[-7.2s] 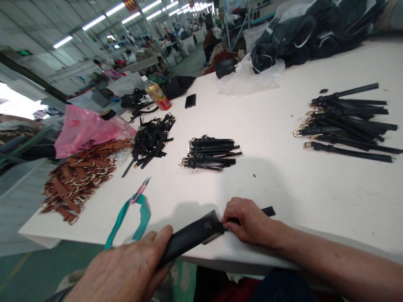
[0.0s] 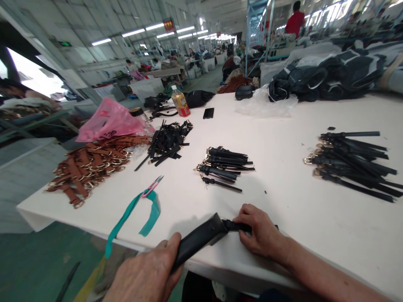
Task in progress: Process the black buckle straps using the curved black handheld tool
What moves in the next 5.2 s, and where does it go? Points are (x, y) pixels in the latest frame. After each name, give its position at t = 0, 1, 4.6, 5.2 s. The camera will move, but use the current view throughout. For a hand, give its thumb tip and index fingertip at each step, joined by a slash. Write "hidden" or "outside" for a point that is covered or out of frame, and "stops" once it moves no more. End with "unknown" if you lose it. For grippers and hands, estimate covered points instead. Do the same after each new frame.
curved black handheld tool: hidden (192, 245) (195, 254) (194, 252)
black buckle strap: (244, 227) (241, 228) (228, 259) (242, 233)
right hand: (245, 235)/(233, 230) (242, 234)/(232, 228) (236, 221)/(225, 226) (249, 243)/(235, 233)

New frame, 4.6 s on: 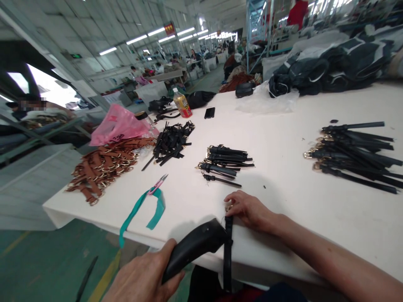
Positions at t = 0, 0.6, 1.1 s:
black buckle strap: (228, 249) (241, 225) (244, 222)
left hand: (171, 270)/(174, 254) (165, 265)/(174, 256) (160, 260)/(174, 244)
right hand: (236, 214)/(226, 219) (248, 234)/(235, 225) (242, 228)/(235, 227)

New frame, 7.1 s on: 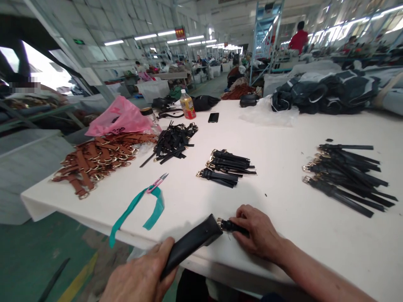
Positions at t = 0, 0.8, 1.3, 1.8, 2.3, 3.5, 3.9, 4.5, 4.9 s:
curved black handheld tool: (192, 241) (208, 237) (211, 232) (210, 233) (212, 235) (202, 232) (209, 239) stops
black buckle strap: (240, 229) (251, 225) stops
left hand: (165, 262)/(172, 251) (175, 248)/(185, 240) (185, 250)/(189, 247) (183, 251)/(189, 246) (185, 247)/(190, 241) (180, 247)/(181, 241) (180, 254)/(184, 242) (184, 254)/(189, 243) (183, 250)/(186, 244)
right hand: (238, 233)/(230, 227) (245, 232)/(236, 229) (250, 230)/(232, 222) (249, 233)/(235, 228) (248, 230)/(244, 230) (248, 229)/(236, 227) stops

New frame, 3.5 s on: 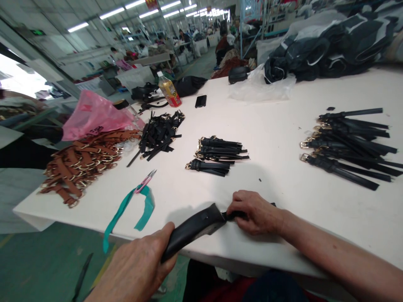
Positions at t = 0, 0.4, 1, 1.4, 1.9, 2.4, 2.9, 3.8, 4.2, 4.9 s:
curved black handheld tool: (193, 228) (202, 234) (204, 232) (201, 232) (198, 234) (187, 227) (192, 223) (200, 212) (186, 228) (204, 236)
black buckle strap: (243, 214) (245, 211) (244, 210) (244, 212) (245, 213) (245, 213) (245, 213) (240, 211) (219, 231) (217, 233)
left hand: (167, 248)/(171, 240) (168, 256)/(176, 240) (172, 256)/(180, 241) (170, 252)/(177, 242) (168, 255)/(173, 245) (165, 247)/(163, 245) (172, 240)/(172, 240) (183, 235)/(182, 233) (165, 256)/(165, 252) (180, 261)/(183, 243)
right hand: (242, 218)/(229, 218) (240, 216)/(231, 217) (240, 215)/(230, 216) (240, 217)/(231, 218) (240, 218)/(231, 219) (240, 218)/(236, 219) (243, 219)/(237, 212) (240, 215)/(239, 212) (235, 225)/(231, 219) (242, 211)/(233, 211)

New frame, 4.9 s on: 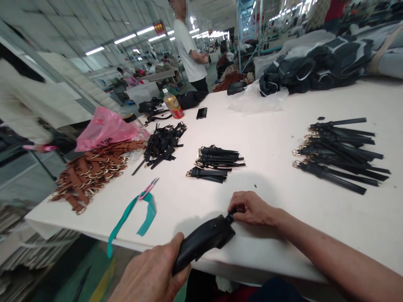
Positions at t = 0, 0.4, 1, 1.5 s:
curved black handheld tool: (201, 240) (208, 228) (196, 236) (193, 228)
left hand: (179, 263)/(182, 248) (186, 251)/(186, 241) (176, 257)/(179, 237) (175, 249)/(175, 242)

